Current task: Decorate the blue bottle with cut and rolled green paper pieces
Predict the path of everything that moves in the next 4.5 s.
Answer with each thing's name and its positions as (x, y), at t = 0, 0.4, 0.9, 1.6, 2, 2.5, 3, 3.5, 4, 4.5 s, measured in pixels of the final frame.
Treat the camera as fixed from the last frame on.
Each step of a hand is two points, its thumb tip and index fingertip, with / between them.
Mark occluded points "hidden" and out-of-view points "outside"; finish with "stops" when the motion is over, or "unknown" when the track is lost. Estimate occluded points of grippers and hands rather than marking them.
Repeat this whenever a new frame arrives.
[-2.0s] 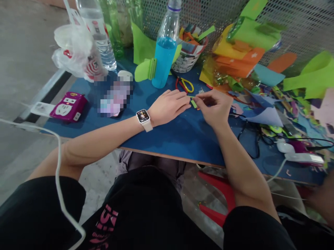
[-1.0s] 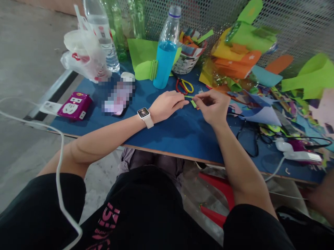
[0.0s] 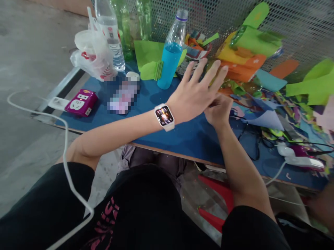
left hand: (214, 106)/(222, 94) (188, 103)/(188, 108) (192, 102)/(191, 107) (191, 104)/(190, 107) (190, 103)/(191, 105) (188, 104)/(193, 105) (185, 104)/(192, 105) (175, 107)/(176, 107) (186, 108)/(181, 109) (183, 103)/(183, 104)
right hand: (192, 102)/(194, 104) (189, 104)/(191, 103) (191, 101)/(194, 100) (195, 99)/(197, 97) (198, 98)/(200, 94) (198, 97)/(200, 95) (198, 98)/(199, 96) (192, 101)/(194, 100) (187, 104)/(189, 104) (189, 102)/(191, 102)

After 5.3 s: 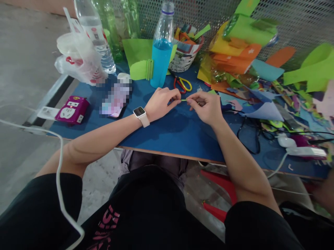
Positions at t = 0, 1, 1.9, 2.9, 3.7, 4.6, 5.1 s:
thin rolled green paper stick: (184, 101) (184, 109) (180, 107) (182, 102) (179, 96) stops
left hand: (178, 101)/(178, 102) (182, 111)/(175, 111) (178, 109)/(174, 109) (179, 103)/(175, 104) (176, 101)/(175, 102) (178, 100)/(175, 104) (178, 98)/(177, 105)
right hand: (183, 100)/(186, 102) (185, 108)/(185, 109) (180, 107)/(181, 108) (181, 101)/(181, 102) (176, 95)/(178, 95) stops

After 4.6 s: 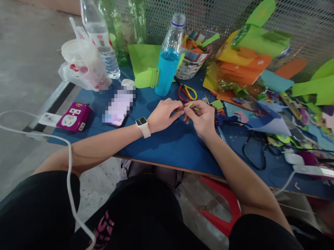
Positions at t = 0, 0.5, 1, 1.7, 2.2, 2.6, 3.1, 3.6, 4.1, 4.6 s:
thin rolled green paper stick: (185, 107) (185, 107) (186, 107) (186, 107) (186, 108) (187, 107) (187, 105) (187, 107) (184, 109) (181, 113)
left hand: (183, 110)/(180, 114) (183, 109)/(181, 115) (181, 110)/(180, 115) (181, 111)/(180, 113) (178, 112)/(182, 113) (177, 114)/(181, 113) (181, 111)/(180, 114) (179, 114)/(179, 114) (179, 117)/(176, 119) (167, 72)/(161, 51)

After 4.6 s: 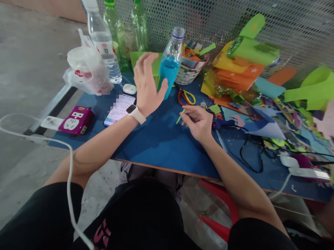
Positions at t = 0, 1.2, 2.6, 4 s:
thin rolled green paper stick: (181, 117) (181, 118) (176, 126) (176, 126)
blue bottle with green paper wings: (170, 67) (173, 71) (182, 77) (182, 77)
blue hot glue gun: (218, 123) (218, 123) (218, 123) (204, 114)
left hand: (167, 79)/(162, 60) (172, 93)/(163, 98) (170, 107)/(167, 104) (168, 105)/(169, 95)
right hand: (179, 114)/(181, 108) (179, 115)/(181, 110) (177, 119)/(175, 115) (194, 121)/(200, 113)

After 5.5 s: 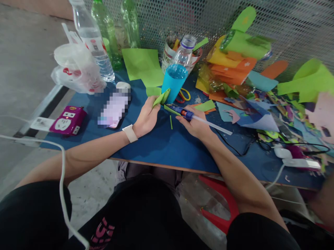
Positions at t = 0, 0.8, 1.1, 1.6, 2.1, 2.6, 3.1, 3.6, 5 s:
blue hot glue gun: (182, 112) (182, 113) (183, 112) (185, 112) (187, 111) (189, 111) (191, 110) (193, 108) (213, 110)
right hand: (175, 118)/(180, 117) (175, 118)/(179, 117) (175, 117)/(182, 118) (177, 116)/(184, 118) (179, 115)/(186, 117) (180, 115)/(187, 116) (182, 113)/(189, 114) (183, 113)/(190, 115) (212, 117)/(215, 109)

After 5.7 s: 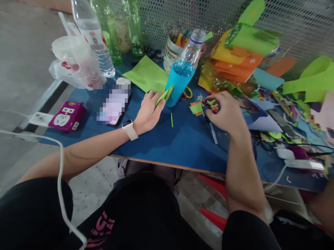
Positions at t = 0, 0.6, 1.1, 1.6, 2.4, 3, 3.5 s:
thin rolled green paper stick: (172, 120) (172, 120) (175, 111) (176, 106) (168, 96) stops
left hand: (166, 98)/(168, 97) (165, 98)/(166, 101) (166, 97)/(167, 100) (167, 100)/(170, 94) (164, 97)/(170, 99) (167, 98)/(165, 101) (170, 97)/(162, 103)
right hand: (205, 111)/(202, 102) (168, 128)/(168, 114) (171, 110)/(167, 110) (177, 106)/(174, 106) (168, 98)/(165, 96) (167, 95)/(167, 95) (166, 95)/(167, 96)

